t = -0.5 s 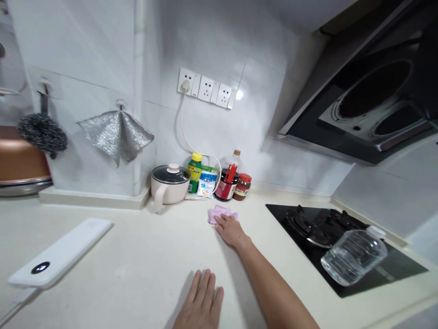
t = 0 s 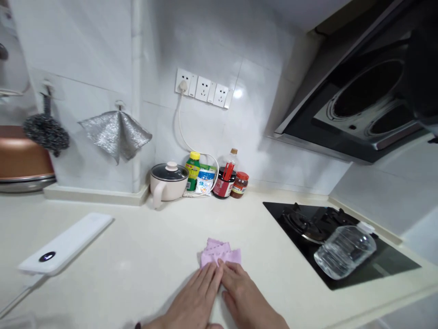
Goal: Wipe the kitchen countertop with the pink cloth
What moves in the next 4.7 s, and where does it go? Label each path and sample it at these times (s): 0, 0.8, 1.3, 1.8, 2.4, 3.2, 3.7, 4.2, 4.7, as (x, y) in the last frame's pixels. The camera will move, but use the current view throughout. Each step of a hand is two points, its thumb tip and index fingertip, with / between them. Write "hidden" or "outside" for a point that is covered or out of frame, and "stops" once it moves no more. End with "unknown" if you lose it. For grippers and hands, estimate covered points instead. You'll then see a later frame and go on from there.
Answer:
pink cloth: (220, 256) (212, 249) (211, 216) (214, 220) (188, 208) (175, 259) (152, 216) (151, 250) (122, 274)
left hand: (219, 328)/(222, 270) (227, 279)/(220, 267) (213, 225)/(218, 215) (230, 240)/(222, 220) (209, 223)/(199, 207) (204, 314)/(190, 257) (179, 228)/(163, 211) (179, 283)/(166, 244) (156, 308)/(144, 262)
right hand: (227, 291)/(210, 268) (223, 273)/(212, 271) (231, 234)/(228, 222) (239, 233)/(239, 224) (236, 235)/(236, 227) (237, 235)/(236, 228) (237, 235)/(235, 228) (237, 234)/(235, 228) (232, 239)/(232, 226)

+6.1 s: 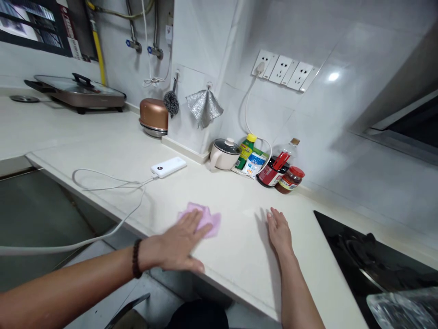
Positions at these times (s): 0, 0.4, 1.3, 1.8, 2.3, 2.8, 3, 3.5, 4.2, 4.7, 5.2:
pink cloth: (201, 220) (259, 252) (277, 263) (224, 257) (257, 261) (313, 263) (309, 260) (307, 260) (248, 206) (298, 223) (321, 261)
left hand: (203, 272)/(209, 226) (266, 281)/(269, 260) (247, 200)/(238, 213) (247, 199)/(239, 211) (247, 201)/(237, 213) (252, 211)/(241, 222) (254, 214)/(242, 225) (258, 220)/(245, 230) (261, 223)/(248, 231) (262, 226)/(247, 230) (262, 227)/(246, 230)
right hand: (269, 215)/(270, 209) (271, 214)/(269, 213) (272, 258)/(272, 251) (221, 262)/(223, 260) (257, 263)/(257, 262) (316, 265)/(318, 254) (315, 262)/(311, 252) (314, 260)/(307, 251) (244, 203)/(239, 198) (302, 221)/(296, 217) (326, 262)/(319, 254)

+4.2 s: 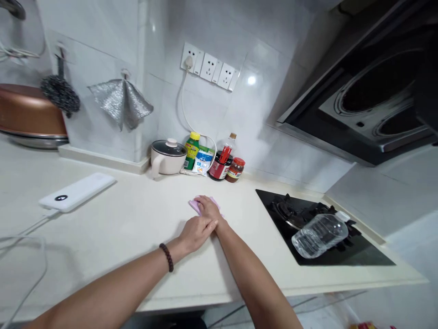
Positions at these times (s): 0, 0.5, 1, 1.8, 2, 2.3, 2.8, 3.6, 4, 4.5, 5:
pink cloth: (203, 206) (247, 205) (265, 229) (276, 251) (274, 245) (272, 241) (271, 238) (270, 224) (268, 219) (254, 193) (257, 201)
left hand: (216, 221)/(206, 234) (218, 224)/(205, 233) (218, 224)/(204, 233) (222, 229)/(208, 239) (222, 229)/(208, 239) (222, 230)/(208, 239) (224, 233)/(209, 241) (223, 233)/(208, 242) (225, 237)/(210, 246) (221, 230)/(207, 240) (214, 220)/(201, 229)
right hand: (199, 204)/(193, 201) (249, 202)/(244, 200) (268, 229)/(263, 224) (280, 254)/(274, 245) (277, 247)/(272, 240) (275, 243)/(270, 236) (273, 240)/(268, 233) (261, 225)/(260, 218) (257, 221)/(259, 212) (243, 192)/(246, 188) (247, 203)/(248, 196)

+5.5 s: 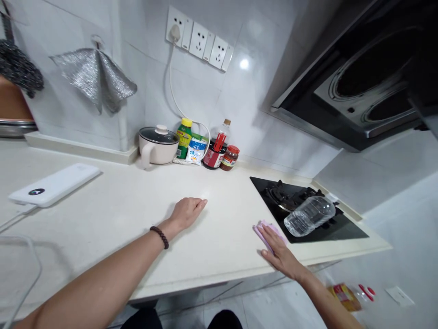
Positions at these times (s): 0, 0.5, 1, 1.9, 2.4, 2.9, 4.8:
pink cloth: (270, 235) (253, 202) (216, 179) (239, 218) (208, 233) (241, 221) (204, 210)
large clear plastic water bottle: (310, 216) (310, 216) (310, 216) (310, 216) (310, 216) (310, 216) (303, 209)
right hand: (262, 251)/(258, 228) (244, 205)/(241, 196) (205, 183)/(205, 176) (228, 233)/(227, 214) (194, 264)/(191, 231) (228, 239)/(228, 216) (294, 208)/(314, 203)

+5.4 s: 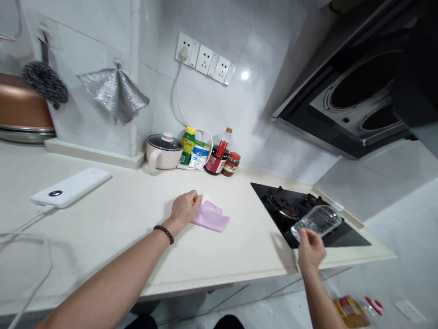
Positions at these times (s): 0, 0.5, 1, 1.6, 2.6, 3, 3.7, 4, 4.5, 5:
pink cloth: (210, 217) (224, 204) (247, 198) (212, 178) (203, 185) (257, 202) (205, 208) (245, 213) (257, 228) (236, 240)
left hand: (200, 196)/(197, 204) (198, 195)/(193, 207) (202, 198)/(196, 210) (199, 198)/(193, 211) (189, 201)/(188, 188) (197, 201)/(196, 197) (195, 198)/(192, 189) (196, 199)/(189, 188) (199, 202)/(194, 194) (197, 201)/(192, 192)
right hand: (303, 226)/(304, 226) (216, 211)/(211, 203) (239, 191)/(239, 189) (210, 181)/(207, 178) (197, 190)/(196, 183) (250, 200)/(251, 196) (191, 224)/(193, 206) (239, 221)/(239, 209) (249, 239)/(249, 222) (230, 265)/(227, 239)

